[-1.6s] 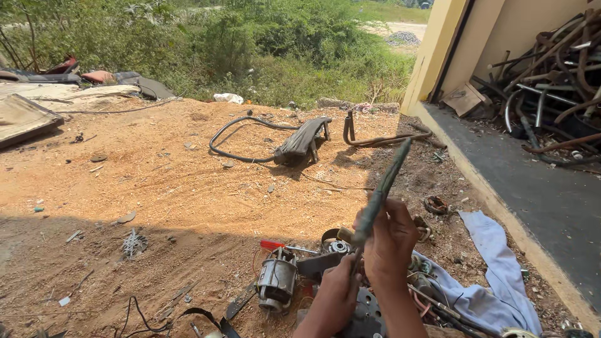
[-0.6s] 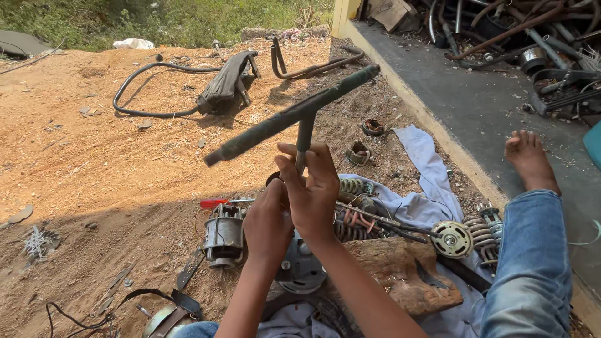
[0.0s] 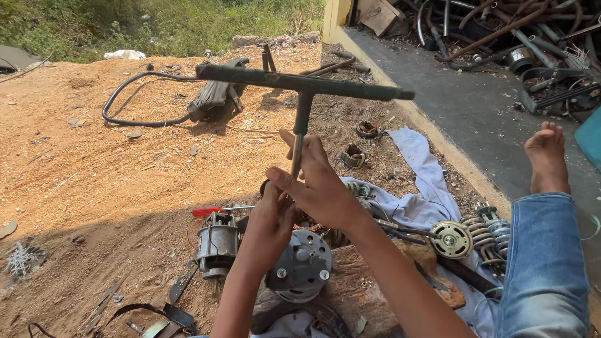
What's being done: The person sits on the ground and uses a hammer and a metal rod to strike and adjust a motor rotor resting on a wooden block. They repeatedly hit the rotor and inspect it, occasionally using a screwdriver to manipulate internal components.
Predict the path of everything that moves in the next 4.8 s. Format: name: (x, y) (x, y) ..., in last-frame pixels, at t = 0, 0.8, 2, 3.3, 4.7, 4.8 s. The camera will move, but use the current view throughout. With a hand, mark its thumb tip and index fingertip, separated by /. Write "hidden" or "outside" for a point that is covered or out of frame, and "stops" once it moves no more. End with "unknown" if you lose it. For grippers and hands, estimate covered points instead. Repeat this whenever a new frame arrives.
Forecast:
green T-handle socket wrench: (302, 117) (302, 122) (266, 118) (319, 126) (442, 39) (449, 33)
left hand: (297, 204)/(289, 184) (265, 122)/(293, 119) (263, 174)/(263, 152) (302, 209)/(280, 195) (281, 236)/(277, 223) (277, 234)/(278, 226)
right hand: (271, 171)/(284, 127) (323, 149)/(297, 123) (309, 106)/(293, 97) (282, 157)/(289, 135) unknown

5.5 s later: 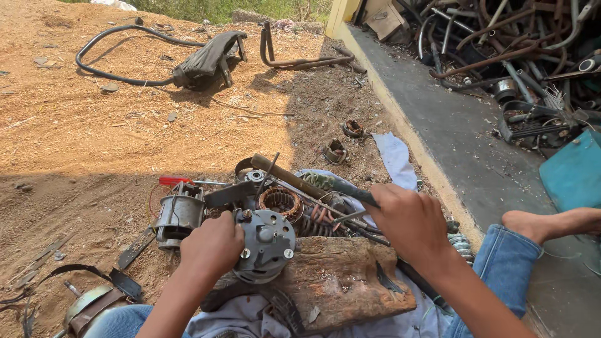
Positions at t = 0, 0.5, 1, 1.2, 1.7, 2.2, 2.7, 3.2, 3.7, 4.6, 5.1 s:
green T-handle socket wrench: (374, 205) (470, 143) (375, 258) (364, 286) (355, 277) stops
dark grey metal mounting plate: (263, 238) (264, 238) (269, 233) (267, 233) (265, 237) (271, 238) (271, 238) (310, 194) (347, 201) stops
left hand: (239, 226)/(226, 227) (242, 226)/(228, 222) (248, 214)/(237, 212) (244, 221)/(232, 216) (243, 224)/(230, 224) (247, 221)/(239, 226) (248, 215)/(238, 222) (271, 175)/(269, 194) (256, 255)/(257, 240) (243, 255)/(244, 236) (240, 256)/(245, 238)
right hand: (370, 195)/(387, 198) (468, 129)/(480, 133) (369, 284)/(366, 265) (354, 299)/(352, 270) (281, 270)/(278, 232) (286, 263)/(281, 235) (286, 264)/(280, 234) (337, 201)/(333, 180) (283, 259)/(290, 248) (301, 242)/(287, 251) (316, 212)/(296, 222)

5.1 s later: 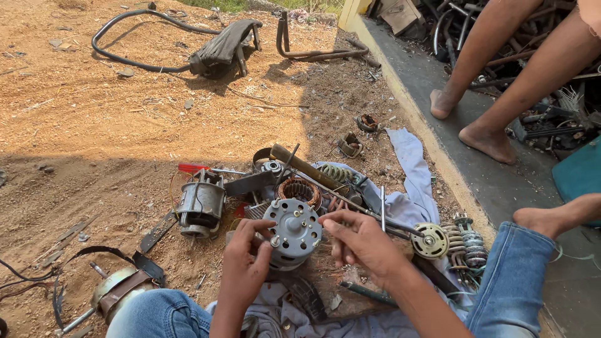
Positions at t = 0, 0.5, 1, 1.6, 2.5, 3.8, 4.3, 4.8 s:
green T-handle socket wrench: (376, 291) (376, 291) (376, 291) (376, 291) (376, 291) (388, 270) (526, 214) (510, 223)
left hand: (265, 243)/(271, 225) (252, 233)/(257, 224) (251, 233)/(258, 225) (250, 231)/(258, 225) (258, 228)/(262, 221) (267, 243)/(276, 241) (267, 242)/(274, 231) (268, 243)/(284, 230)
right hand: (344, 203)/(321, 212) (316, 209)/(285, 235) (331, 185)/(313, 212) (296, 194)/(291, 195) (282, 212)/(277, 204) (385, 313)/(376, 287) (549, 190)/(531, 186) (564, 187)/(540, 193)

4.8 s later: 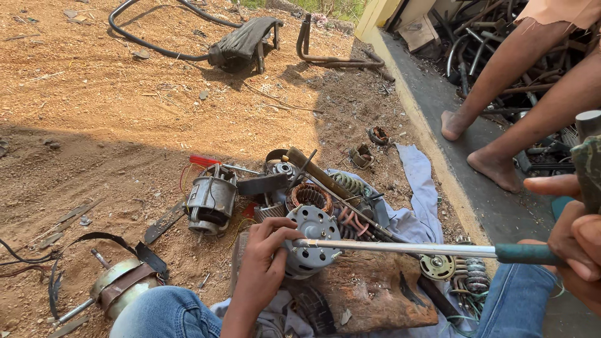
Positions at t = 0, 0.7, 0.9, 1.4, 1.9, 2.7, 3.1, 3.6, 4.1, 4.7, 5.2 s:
green T-handle socket wrench: (521, 253) (441, 173) (425, 133) (422, 172) (430, 168) (372, 130) (381, 140) (371, 141) (363, 152) (381, 162) (359, 186)
grey motor with perforated round end cap: (308, 241) (300, 242) (300, 242) (298, 244) (307, 243) (318, 258) stops
left hand: (282, 249)/(300, 238) (252, 247)/(250, 241) (265, 271)/(257, 271) (317, 269)/(286, 268) (318, 283)/(274, 214) (317, 242)/(314, 222) (318, 242)/(322, 214) (325, 228)/(318, 211) (321, 238)/(309, 212) (316, 238)/(297, 217) (313, 241)/(294, 229)
right hand: (583, 225)/(555, 227) (439, 143)/(433, 117) (373, 138)/(398, 99) (428, 95)/(426, 136) (518, 114)/(459, 134) (367, 159)/(365, 144) (371, 168)/(363, 155) (337, 187)/(348, 170) (319, 200)/(327, 176) (316, 208)/(332, 176) (323, 207)/(330, 178)

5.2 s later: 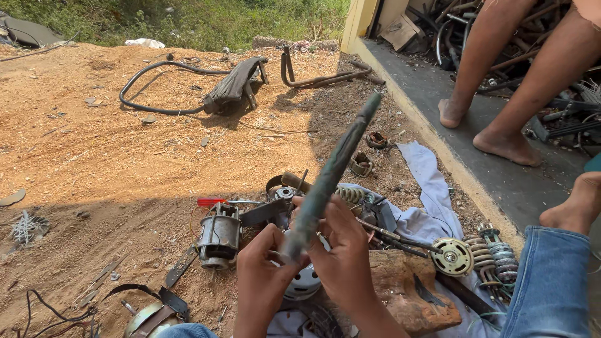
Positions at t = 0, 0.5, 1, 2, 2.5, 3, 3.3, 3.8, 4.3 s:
green T-handle socket wrench: (321, 197) (320, 159) (295, 166) (267, 153) (272, 157) (294, 176) (292, 162) (294, 170) (293, 164)
left hand: (309, 256)/(291, 248) (301, 253)/(286, 241) (288, 267)/(280, 256) (279, 265)/(278, 232) (275, 265)/(265, 241) (277, 269)/(281, 248) (288, 261)/(273, 252) (281, 260)/(270, 255) (286, 262)/(278, 239)
right hand: (295, 222)/(299, 195) (294, 227)/(298, 206) (279, 225)/(285, 205) (282, 227)/(284, 204) (270, 228)/(280, 215) (275, 232)/(283, 209) (289, 225)/(296, 215) (280, 229)/(294, 209) (276, 232)/(286, 194)

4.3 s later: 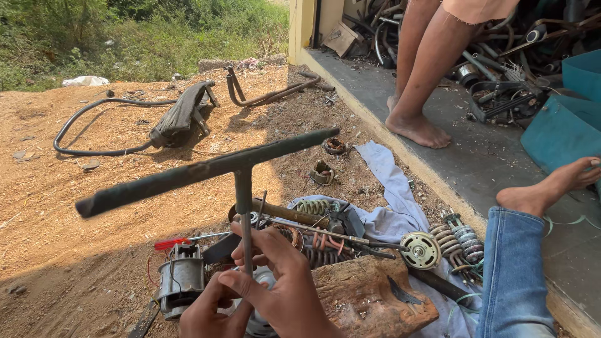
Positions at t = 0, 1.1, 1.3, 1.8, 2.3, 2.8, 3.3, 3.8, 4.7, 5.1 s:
green T-handle socket wrench: (243, 190) (242, 205) (246, 190) (241, 189) (231, 187) (247, 195) (248, 185) (236, 193) (435, 203) (394, 248)
left hand: (256, 292)/(245, 269) (254, 300)/(240, 276) (255, 292)/(247, 269) (258, 284)/(249, 275) (257, 286)/(244, 282) (263, 289)/(243, 286) (265, 289)/(243, 278) (272, 287)/(248, 282) (253, 320)/(240, 299) (253, 323)/(246, 304)
right hand: (228, 270)/(234, 226) (228, 270)/(233, 241) (243, 263)/(244, 241) (244, 268)/(244, 240) (235, 267)/(232, 240) (229, 269)/(232, 239) (236, 264)/(237, 230) (241, 260)/(239, 227) (398, 229)/(389, 239) (375, 254)/(376, 276)

